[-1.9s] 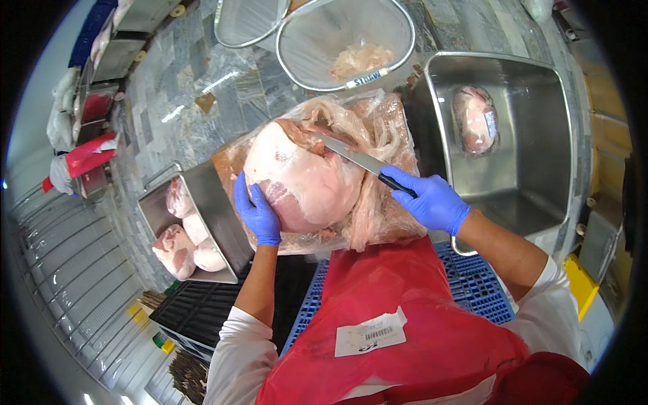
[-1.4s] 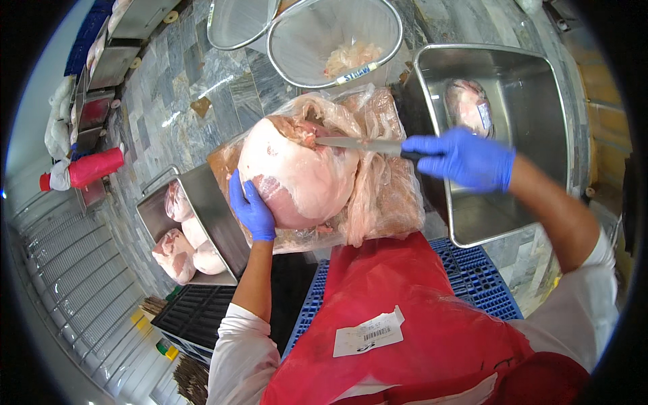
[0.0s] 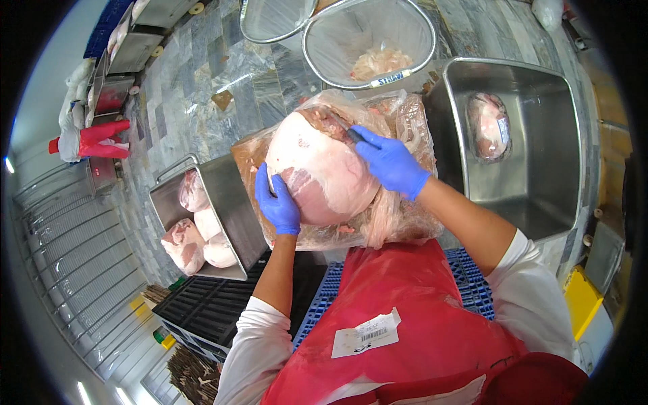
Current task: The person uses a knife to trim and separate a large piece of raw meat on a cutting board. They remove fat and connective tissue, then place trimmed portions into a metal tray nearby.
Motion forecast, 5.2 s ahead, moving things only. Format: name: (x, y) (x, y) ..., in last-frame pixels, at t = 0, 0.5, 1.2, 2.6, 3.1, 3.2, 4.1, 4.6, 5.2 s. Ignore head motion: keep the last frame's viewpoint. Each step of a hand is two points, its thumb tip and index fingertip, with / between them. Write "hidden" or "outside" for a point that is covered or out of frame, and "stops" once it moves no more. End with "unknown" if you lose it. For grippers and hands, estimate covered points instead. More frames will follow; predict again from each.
large piece of raw pork: (322, 168) (337, 178) (326, 170) (302, 218) stops
black-handled knife: (346, 129) (401, 123) (424, 197) (351, 179) (358, 196) (341, 231) (304, 400) (405, 201) (444, 276)
clear plastic meat wrapper: (383, 202) (383, 202) (383, 202) (343, 192) (375, 183) (381, 194) (304, 287) (379, 186) (392, 259)
left hand: (275, 175)/(264, 165) (323, 117)/(299, 107) (290, 99)/(290, 100) (247, 201)/(250, 199) (354, 278)/(352, 251) (376, 273)/(367, 238) (295, 132)/(268, 96) (375, 224)/(375, 207) (385, 150)/(392, 134)
right hand: (361, 144)/(353, 132) (406, 132)/(391, 127) (449, 235)/(438, 213) (388, 201)/(401, 190) (389, 203)/(392, 204) (393, 209)/(401, 211) (381, 212)/(386, 210) (416, 197)/(418, 195) (411, 181)/(410, 185)

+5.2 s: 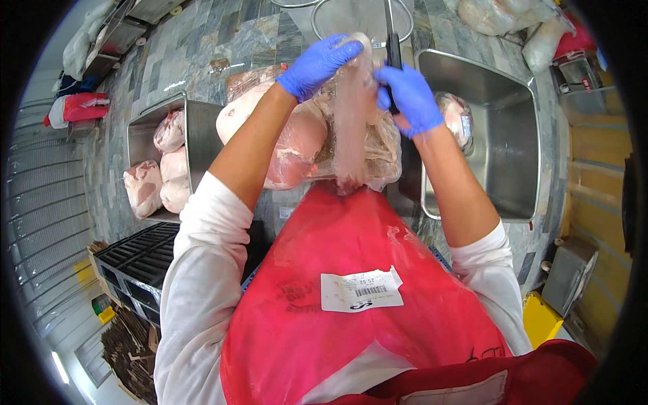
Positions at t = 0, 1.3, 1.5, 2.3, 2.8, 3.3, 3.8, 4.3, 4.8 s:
black-handled knife: (391, 35) (444, 151) (435, 148) (309, 117) (253, 140) stops
clear plastic meat wrapper: (354, 101) (321, 118) (325, 123) (146, 128) (221, 154) (259, 140) (276, 139) (264, 162) (269, 159)
left hand: (357, 48)/(364, 50) (343, 131)/(339, 113) (342, 99)/(337, 96) (131, 117)/(128, 114) (183, 154)/(186, 148) (243, 138)/(242, 113) (247, 124)/(252, 121) (236, 137)/(244, 138) (242, 139)/(248, 137)
right hand: (374, 76)/(373, 81) (430, 191)/(433, 192) (427, 189)/(431, 189) (361, 123)/(380, 118) (278, 92)/(285, 85) (213, 110)/(218, 111) (249, 142)/(242, 107) (263, 168)/(254, 129) (256, 161)/(249, 126)

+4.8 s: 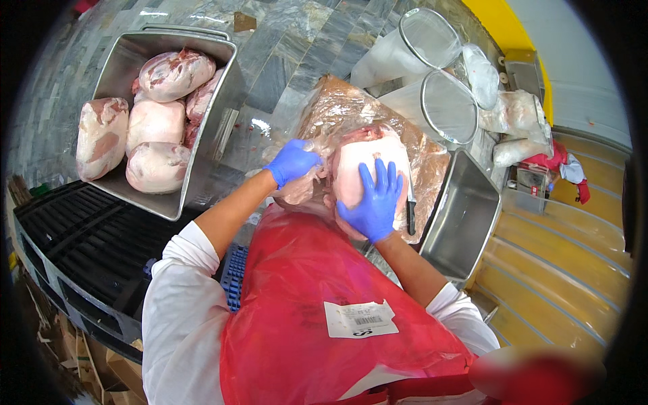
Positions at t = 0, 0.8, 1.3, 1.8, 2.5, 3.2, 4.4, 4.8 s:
large piece of raw pork: (369, 179) (369, 183) (364, 177) (364, 177) (365, 178) (366, 176) (398, 166) (397, 168)
black-handled knife: (411, 197) (411, 197) (412, 183) (391, 182) (396, 183) (427, 167) (440, 142) (437, 138)
clear plastic meat wrapper: (304, 177) (206, 155) outside (375, 58) (421, 110) stops
left hand: (317, 158)/(319, 157) (182, 145)/(187, 133) unknown
right hand: (342, 199)/(360, 164) (340, 169)/(359, 131) (402, 202)/(421, 186) (407, 253)/(411, 249) (395, 223)/(406, 215) (415, 204)/(416, 209) (427, 171)/(420, 170) (431, 171)/(427, 169)

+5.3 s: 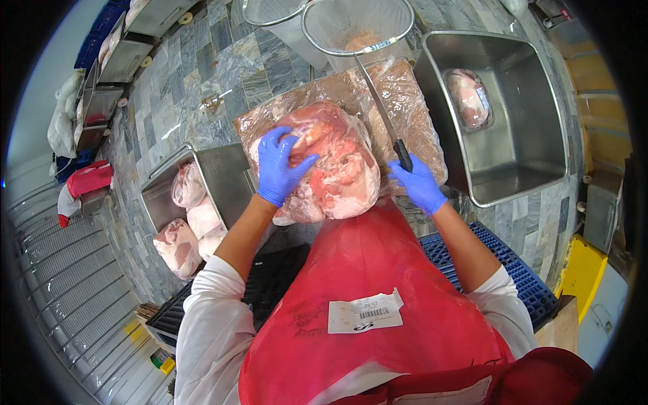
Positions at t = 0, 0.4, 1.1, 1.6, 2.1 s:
black-handled knife: (387, 122) (399, 145) (391, 177) (401, 169) (421, 165)
left hand: (315, 157)/(297, 135) (320, 146)/(306, 135) (295, 140)/(282, 135) (305, 163)/(292, 160) (349, 150)/(308, 123)
right hand: (391, 165)/(390, 164) (408, 195)/(408, 196) (423, 227)/(421, 215) (432, 217)/(432, 206) (443, 217)/(443, 207)

